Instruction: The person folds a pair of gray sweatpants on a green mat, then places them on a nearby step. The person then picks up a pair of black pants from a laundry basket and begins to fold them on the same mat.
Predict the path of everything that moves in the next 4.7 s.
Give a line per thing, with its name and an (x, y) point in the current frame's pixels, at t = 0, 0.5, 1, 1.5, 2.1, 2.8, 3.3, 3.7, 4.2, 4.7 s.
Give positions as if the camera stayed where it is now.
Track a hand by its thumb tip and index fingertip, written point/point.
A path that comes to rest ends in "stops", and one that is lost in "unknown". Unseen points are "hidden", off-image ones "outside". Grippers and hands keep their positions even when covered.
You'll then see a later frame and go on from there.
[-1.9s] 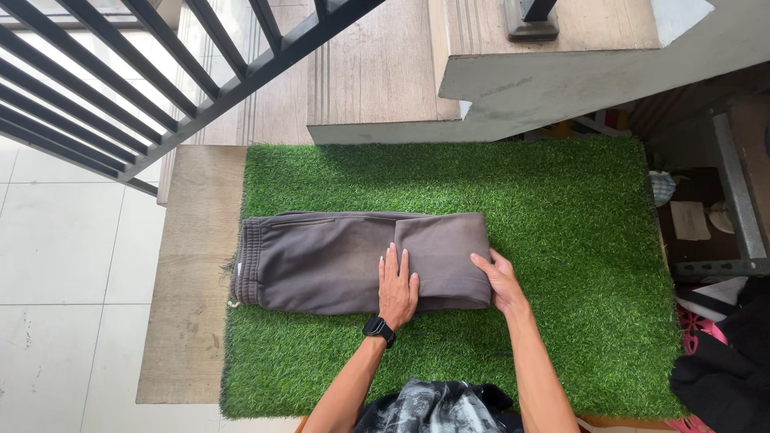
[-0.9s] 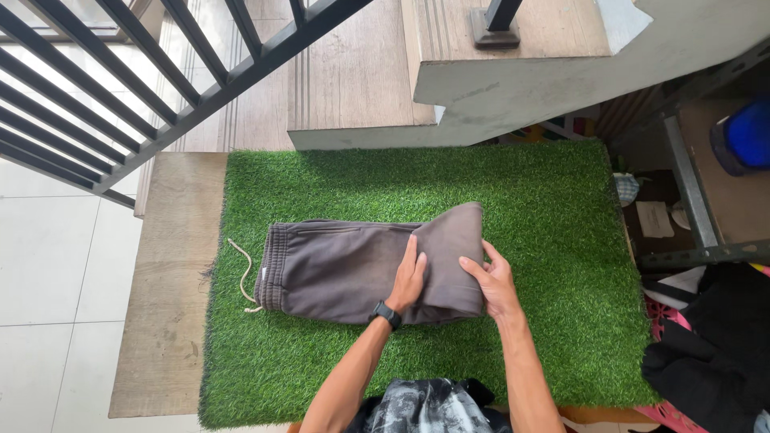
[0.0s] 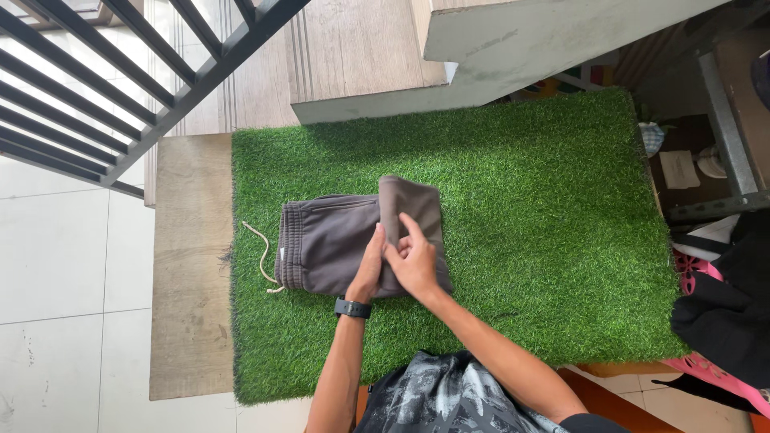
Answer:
gray sweatpants: (365, 243) (363, 242) (360, 243) (365, 244) (367, 240) (363, 240) (364, 244) (407, 245) (400, 249) (374, 239)
left hand: (378, 227)/(397, 229) (366, 237)/(368, 227) (359, 235)/(364, 228) (364, 235)/(371, 228) (372, 229)/(364, 222) (395, 220)/(374, 192) (373, 222)/(356, 200) (406, 247)/(391, 224) (391, 247)/(396, 233) (336, 237)/(369, 237)
right hand: (383, 245)/(403, 214) (397, 283)/(397, 267) (394, 283)/(404, 240) (433, 238)/(450, 225) (440, 232)/(446, 224) (403, 271)/(437, 229) (423, 247)/(424, 236) (464, 245)/(461, 225) (413, 256)/(429, 225) (345, 265)/(374, 224)

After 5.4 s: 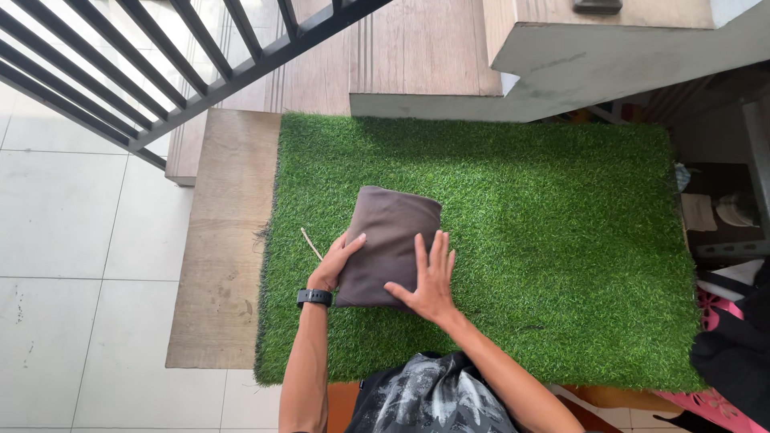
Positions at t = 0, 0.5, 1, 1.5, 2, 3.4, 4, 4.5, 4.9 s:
gray sweatpants: (390, 245) (393, 251) (390, 250) (396, 250) (399, 260) (458, 261) (462, 266) (433, 271) (361, 270)
left hand: (360, 235)/(364, 227) (366, 236)/(348, 215) (405, 268)/(390, 240) (394, 271)/(385, 252) (382, 296)/(340, 297) (422, 274)/(414, 255) (441, 286)/(422, 258) (402, 299)/(391, 269) (322, 303)/(313, 276)
right hand: (387, 284)/(421, 235) (396, 270)/(404, 237) (399, 235)/(407, 205) (418, 220)/(452, 207) (436, 232)/(437, 223) (496, 283)/(497, 259) (496, 296)/(490, 272) (468, 312)/(469, 282) (403, 312)/(410, 275)

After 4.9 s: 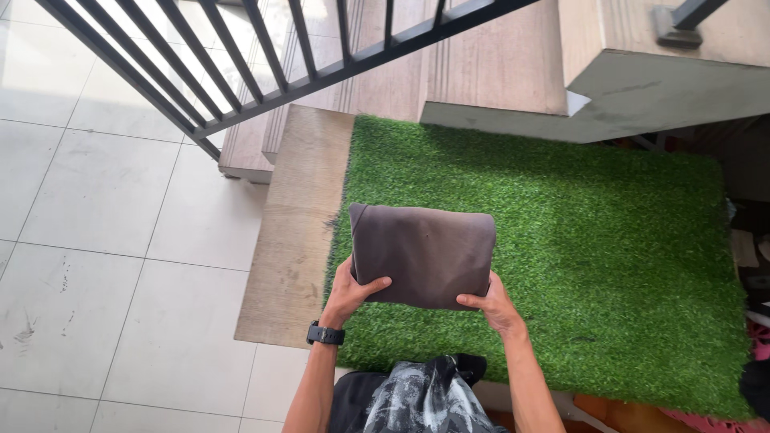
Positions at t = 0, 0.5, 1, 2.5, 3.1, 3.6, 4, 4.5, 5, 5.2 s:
gray sweatpants: (422, 256) (344, 233) (317, 198) (315, 160) (321, 136) stops
left hand: (390, 281)/(379, 257) (304, 251)/(302, 240) (279, 207)/(280, 202) (286, 164)/(286, 163) (291, 134)/(276, 132) (340, 114)/(316, 95) (342, 116)/(319, 98) (337, 132)/(323, 114) (316, 126)/(299, 101) (317, 129)/(300, 104)
right hand: (458, 300)/(463, 267) (383, 266)/(388, 240) (350, 221)/(355, 212) (335, 179)/(348, 171) (341, 156)/(354, 151) (348, 146)/(355, 148) (365, 142)/(358, 151) (368, 148)/(363, 155) (334, 131)/(348, 110) (335, 133)/(346, 114)

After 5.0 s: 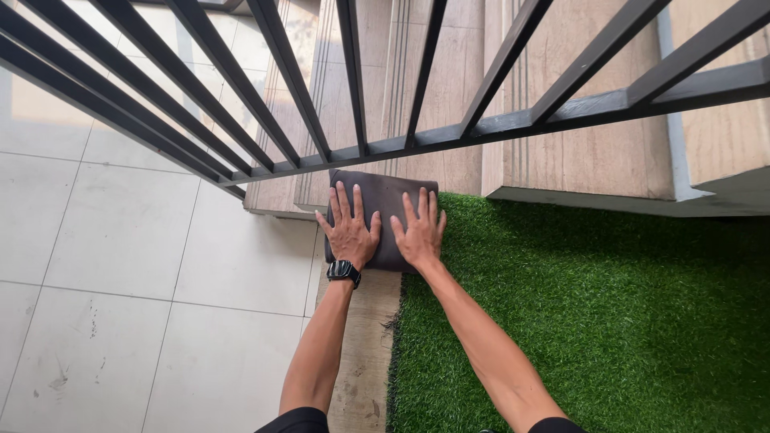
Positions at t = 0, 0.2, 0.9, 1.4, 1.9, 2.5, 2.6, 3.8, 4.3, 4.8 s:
left hand: (377, 215)/(356, 187) (378, 217)/(357, 190) (429, 317)/(413, 290) (414, 372)/(408, 345) (407, 380)/(400, 357) (469, 430)/(444, 410) outside/(457, 415) outside outside outside
right hand: (397, 217)/(411, 191) (397, 220)/(408, 195) (452, 298)/(461, 270) (471, 376)/(480, 348) (491, 415)/(493, 386) outside outside outside outside outside

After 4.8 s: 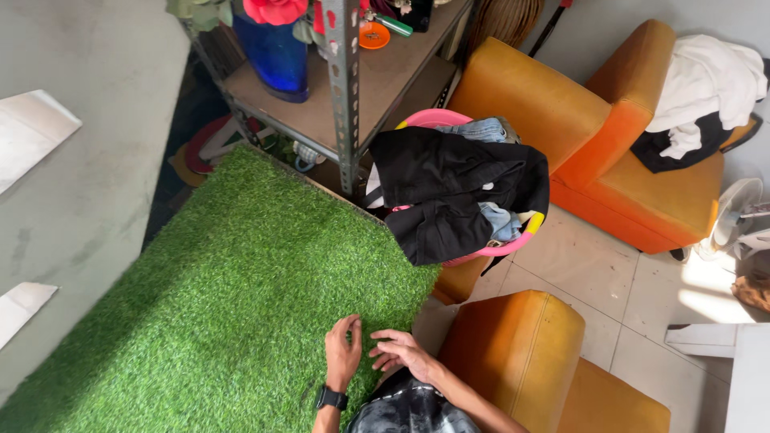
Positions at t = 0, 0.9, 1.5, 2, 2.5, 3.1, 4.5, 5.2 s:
black pants: (457, 189) (450, 194) (442, 203) (447, 198) (449, 193) (444, 198) (418, 269) (331, 347)
left hand: (357, 321)/(358, 318) (403, 229)/(387, 217) (395, 196)/(378, 199) (409, 194)/(397, 181) (423, 181)/(403, 168) (413, 157)/(387, 147) (351, 340)/(351, 329) outside
right hand: (380, 344)/(373, 335) (476, 201)/(477, 189) (481, 193)/(475, 171) (475, 194)/(476, 185) (468, 198)/(470, 200) (438, 252)/(446, 245) (390, 214)/(387, 198) (379, 301)/(370, 270)

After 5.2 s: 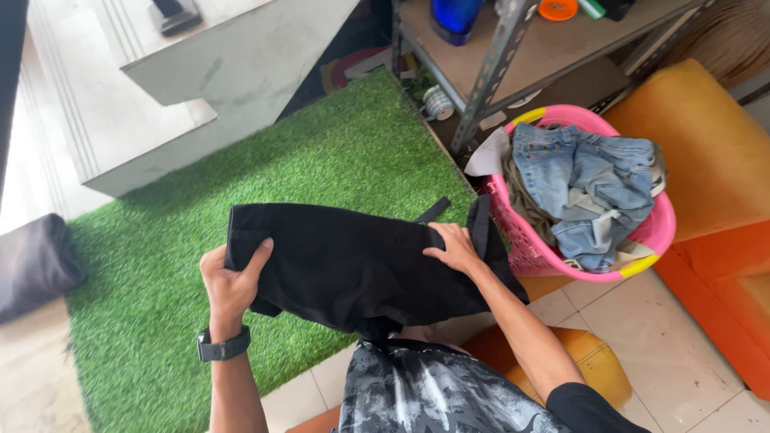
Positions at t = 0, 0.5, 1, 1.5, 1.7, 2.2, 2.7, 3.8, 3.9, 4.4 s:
black pants: (367, 267) (347, 282) (311, 289) (229, 337) (225, 351) (227, 350) (217, 361) (208, 323) (210, 323) (159, 328)
left hand: (268, 243)/(263, 247) (209, 268)/(209, 270) (145, 319)/(143, 315) outside outside outside outside (77, 368)/(81, 365) (85, 373)/(91, 367) (22, 412)/(20, 416)
right hand: (424, 252)/(430, 224) (471, 256)/(484, 238) (473, 213)/(477, 209) (365, 201)/(371, 197) (341, 229)/(349, 224) (335, 254)/(347, 241) (339, 263)/(352, 249) (308, 251)/(323, 248) (309, 252)/(324, 247) (310, 218)/(315, 218)

